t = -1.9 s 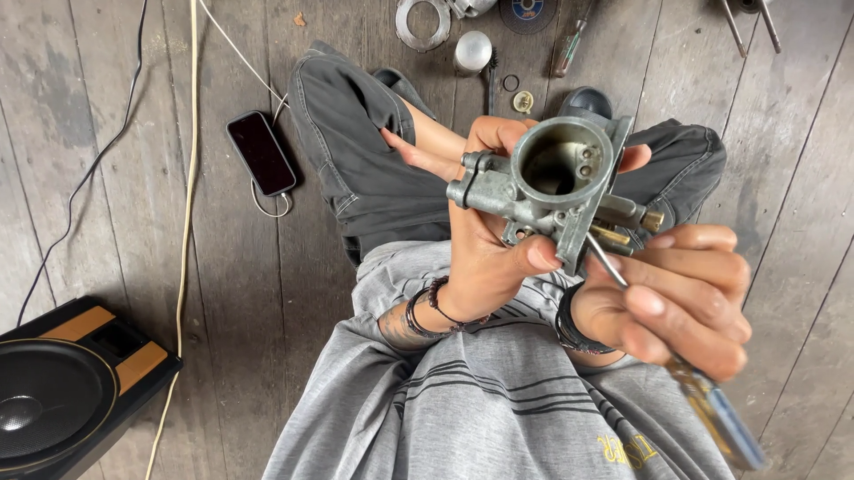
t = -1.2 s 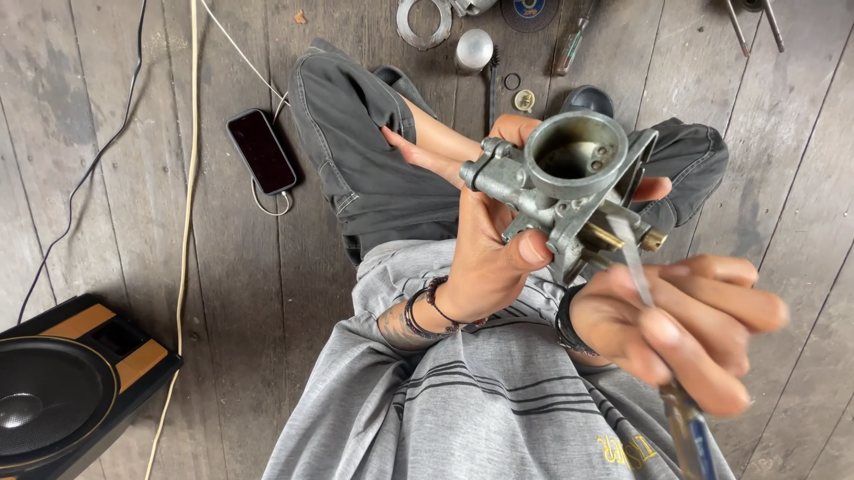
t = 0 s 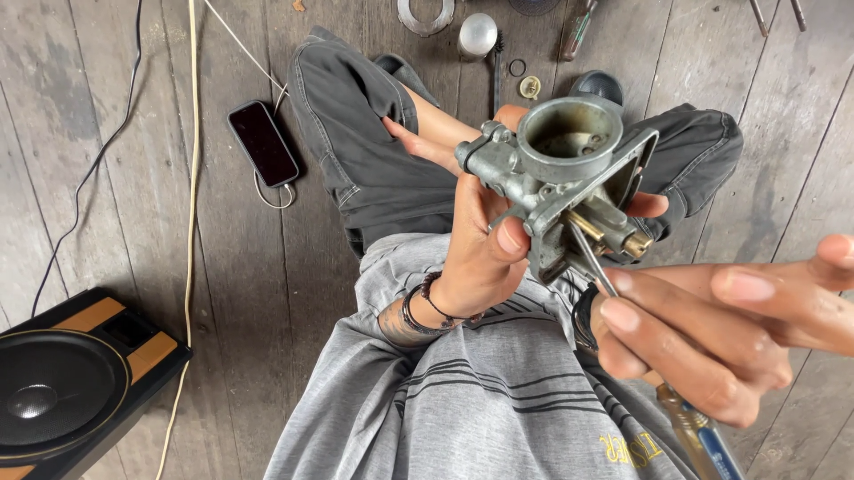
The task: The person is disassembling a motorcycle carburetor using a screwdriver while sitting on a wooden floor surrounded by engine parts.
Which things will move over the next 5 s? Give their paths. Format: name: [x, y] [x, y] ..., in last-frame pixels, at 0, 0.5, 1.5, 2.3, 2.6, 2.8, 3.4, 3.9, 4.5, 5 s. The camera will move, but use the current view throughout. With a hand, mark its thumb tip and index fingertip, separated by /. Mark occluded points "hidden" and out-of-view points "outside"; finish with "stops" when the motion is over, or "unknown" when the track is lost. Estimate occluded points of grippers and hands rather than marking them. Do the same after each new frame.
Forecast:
gray metal carburetor: [560, 184] [569, 192] [562, 170] [546, 188] [549, 200] [543, 200] [533, 204] [541, 211] stops
screwdriver with blue and amber handle: [660, 376] [662, 385] [658, 373] [674, 376] [671, 367] [675, 370] [687, 384] [677, 378] [672, 380] [668, 384]
left hand: [509, 240]/[518, 154] [513, 243]/[525, 156] [486, 171]/[588, 128] [528, 259]/[536, 146] [526, 281]/[531, 158] [535, 286]/[527, 159] [530, 288]/[500, 157] [542, 300]/[499, 169] [548, 300]/[499, 172] [543, 308]/[501, 174]
right hand: [601, 363]/[607, 307] [612, 364]/[625, 325] [602, 344]/[610, 310] [602, 341]/[618, 303] [611, 322]/[631, 306] [620, 358]/[638, 302] [675, 380]/[687, 346] [622, 366]/[624, 303] [622, 374]/[636, 319] [618, 364]/[630, 323]

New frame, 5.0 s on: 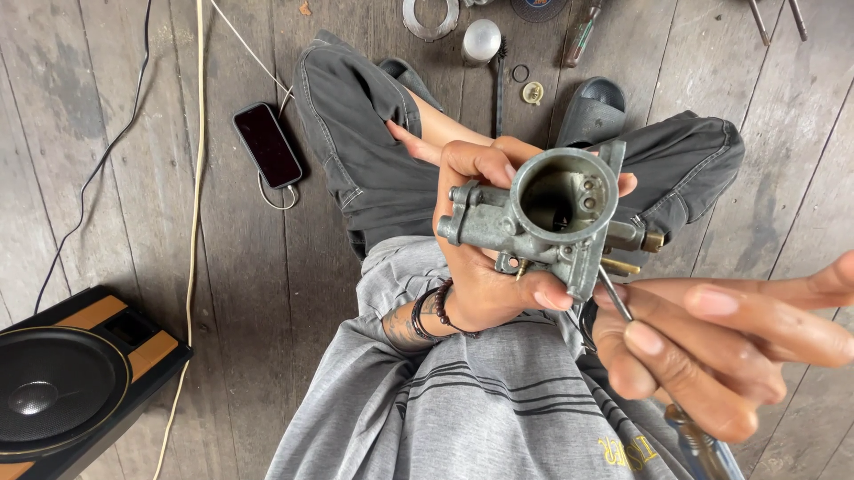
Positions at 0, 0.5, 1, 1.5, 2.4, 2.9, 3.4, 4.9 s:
gray metal carburetor: [550, 223] [557, 223] [560, 221] [551, 244] [558, 274] [559, 292] [545, 297] [507, 245]
screwdriver with blue and amber handle: [670, 395] [683, 399] [722, 391] [685, 411] [681, 425] [679, 425] [675, 426] [685, 409]
left hand: [547, 318]/[507, 184] [557, 309]/[511, 182] [556, 307]/[520, 182] [548, 326]/[512, 190] [554, 357]/[511, 212] [572, 371]/[506, 234] [560, 378]/[490, 250] [513, 338]/[473, 202]
right hand: [620, 374]/[633, 333] [635, 389]/[667, 347] [699, 410]/[711, 341] [630, 406]/[636, 360] [654, 432]/[645, 389] [639, 404]/[650, 385] [629, 418]/[633, 383] [667, 445]/[680, 395]

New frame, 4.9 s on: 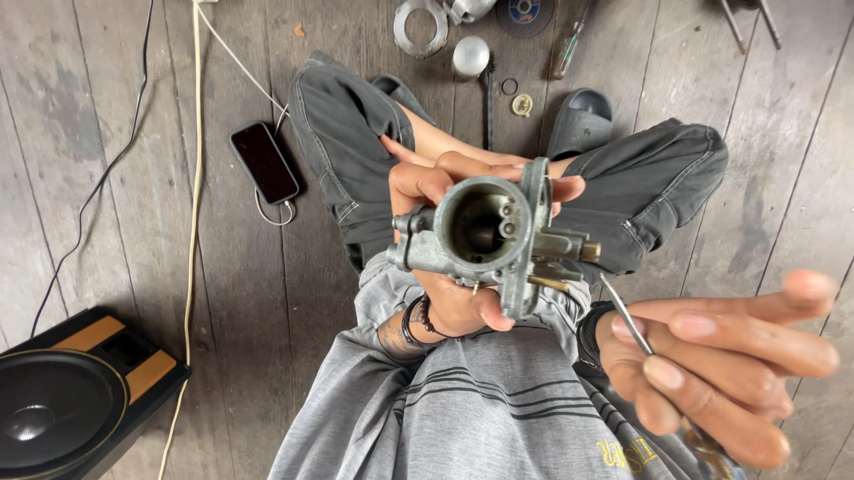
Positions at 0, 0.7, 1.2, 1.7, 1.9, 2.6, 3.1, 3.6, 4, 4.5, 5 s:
gray metal carburetor: [494, 240] [454, 198] [462, 177] [469, 163] [474, 160] [467, 152] [441, 153] [439, 163] [455, 173] [540, 192] [510, 230]
screwdriver with blue and amber handle: [671, 393] [707, 172] [747, 119] [672, 52] [647, 50] [628, 34] [620, 42] [625, 48] [590, 86] [634, 183] [650, 200]
left hand: [502, 328]/[461, 200] [459, 295]/[458, 178] [452, 231]/[427, 125] [463, 211]/[418, 110] [471, 200]/[426, 105] [442, 232]/[410, 133] [413, 232]/[383, 150] [424, 210]/[395, 134] [429, 220]/[421, 156] [523, 237]/[515, 147] [510, 301]/[473, 181]
right hand: [653, 427]/[667, 381] [705, 179]/[697, 121] [812, 162]/[756, 81] [677, 51]/[676, 37] [657, 46]/[651, 40] [645, 23]/[633, 19] [632, 34]/[621, 28] [635, 39]/[629, 36] [601, 77]/[604, 66] [630, 196]/[641, 169] [666, 224]/[654, 184]

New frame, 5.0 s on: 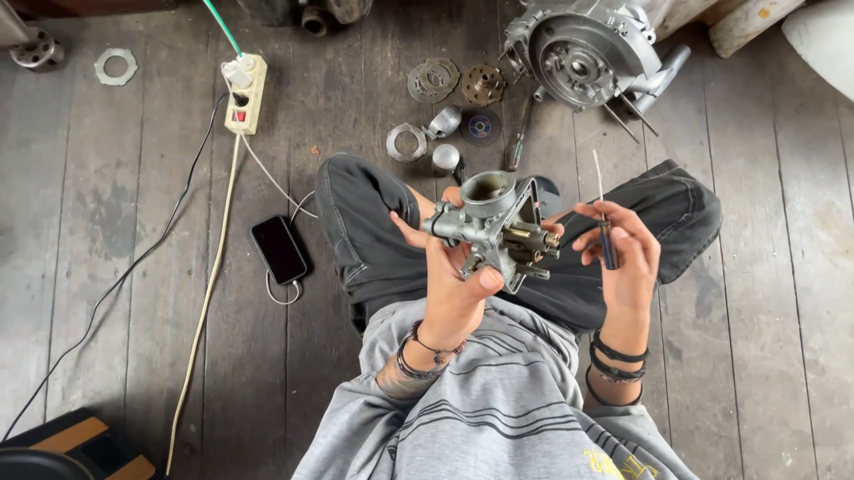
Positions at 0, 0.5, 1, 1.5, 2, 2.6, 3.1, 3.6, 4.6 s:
gray metal carburetor: [492, 229] [494, 251] [513, 245] [525, 249] [525, 230] [465, 188] [468, 185] [484, 189] [538, 194]
screwdriver with blue and amber handle: [603, 219] [629, 258] [783, 288] [709, 273] [690, 263] [552, 142] [506, 184] [508, 173] [508, 173]
black cleaning brush: [459, 173] [459, 173] [459, 173] [459, 173] [459, 173] [459, 173] [459, 173] [475, 197] [651, 137]
left hand: [501, 279]/[460, 204] [510, 296]/[417, 205] [547, 309]/[519, 185] [545, 309]/[530, 197] [537, 286]/[521, 185] [494, 250]/[444, 143] [501, 241]/[451, 141] [517, 241]/[477, 147] [571, 249]/[544, 147]
right hand: [618, 230]/[601, 205] [610, 272]/[623, 243] [716, 266]/[791, 305] [698, 349]/[660, 304] [695, 336]/[653, 297] [541, 177]/[537, 167] [498, 212]/[496, 214] [474, 230]/[484, 226] [645, 245]/[644, 247]

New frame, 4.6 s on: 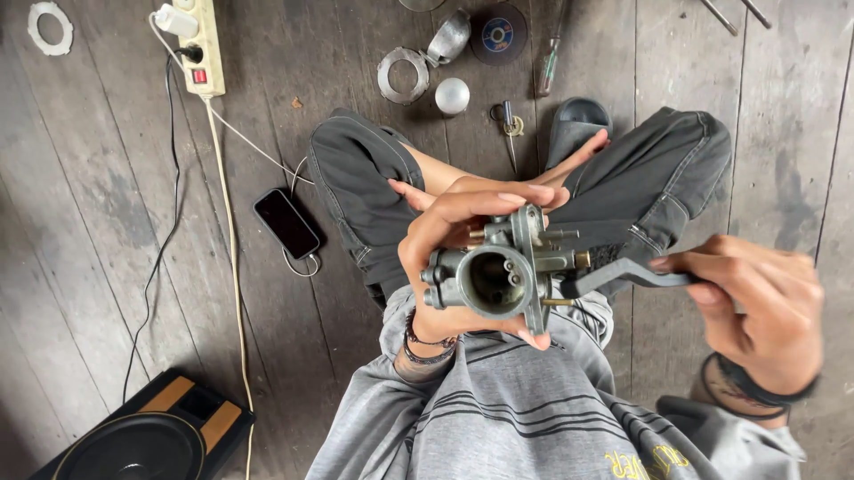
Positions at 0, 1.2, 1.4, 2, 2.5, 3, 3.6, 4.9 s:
gray metal carburetor: [504, 273] [518, 264] [516, 262] [501, 280] [512, 293] [506, 274] [492, 245] [520, 226]
black cleaning brush: [654, 277] [676, 292] [677, 286] [700, 296] [684, 290] [673, 268] [676, 219] [616, 310]
left hand: [546, 347]/[513, 204] [552, 340]/[533, 198] [556, 335]/[528, 195] [550, 348]/[495, 221] [542, 356]/[515, 248] [510, 330]/[510, 227] [520, 289]/[487, 202] [537, 298]/[527, 173]
right hand: [669, 275]/[669, 269] [696, 327]/[716, 280] [703, 325]/[726, 281] [730, 337]/[728, 283] [686, 304]/[663, 263] [682, 286]/[652, 256] [664, 236]/[649, 219] [612, 260]/[614, 255]

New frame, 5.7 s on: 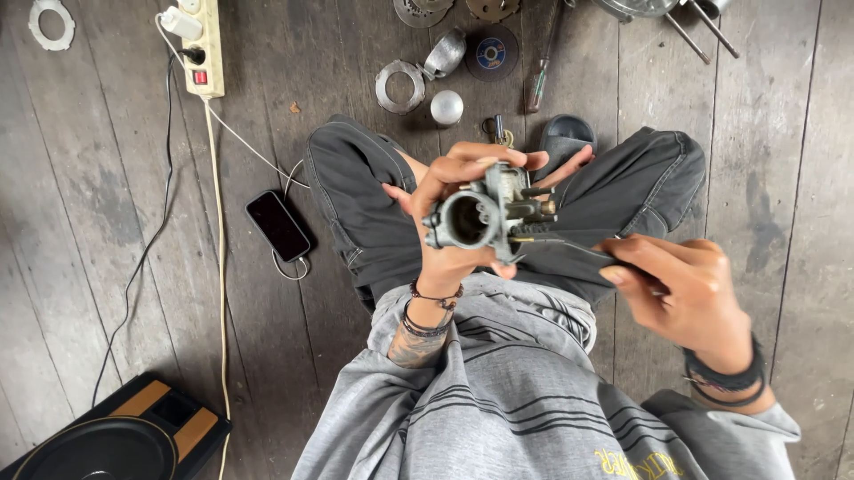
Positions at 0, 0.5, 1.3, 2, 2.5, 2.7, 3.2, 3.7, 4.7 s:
gray metal carburetor: [486, 216] [479, 214] [487, 233] [489, 233] [489, 255] [496, 262] [475, 255] [459, 266] [474, 238]
black cleaning brush: [594, 255] [614, 235] [600, 215] [620, 227] [616, 239] [616, 244] [592, 234] [583, 243] [574, 236]
left hand: [515, 276]/[487, 163] [524, 261]/[474, 161] [509, 292]/[502, 188] [516, 296]/[518, 181] [508, 323]/[520, 208] [507, 331]/[524, 216] [490, 320]/[501, 210] [443, 327]/[485, 232] [428, 248]/[460, 193]
right hand: [604, 266]/[614, 257] [647, 242]/[653, 239] [644, 217]/[623, 202] [669, 210]/[646, 207] [672, 235]/[650, 217] [673, 256]/[657, 230] [654, 243]/[643, 218] [635, 245]/[617, 227] [597, 237]/[594, 223]

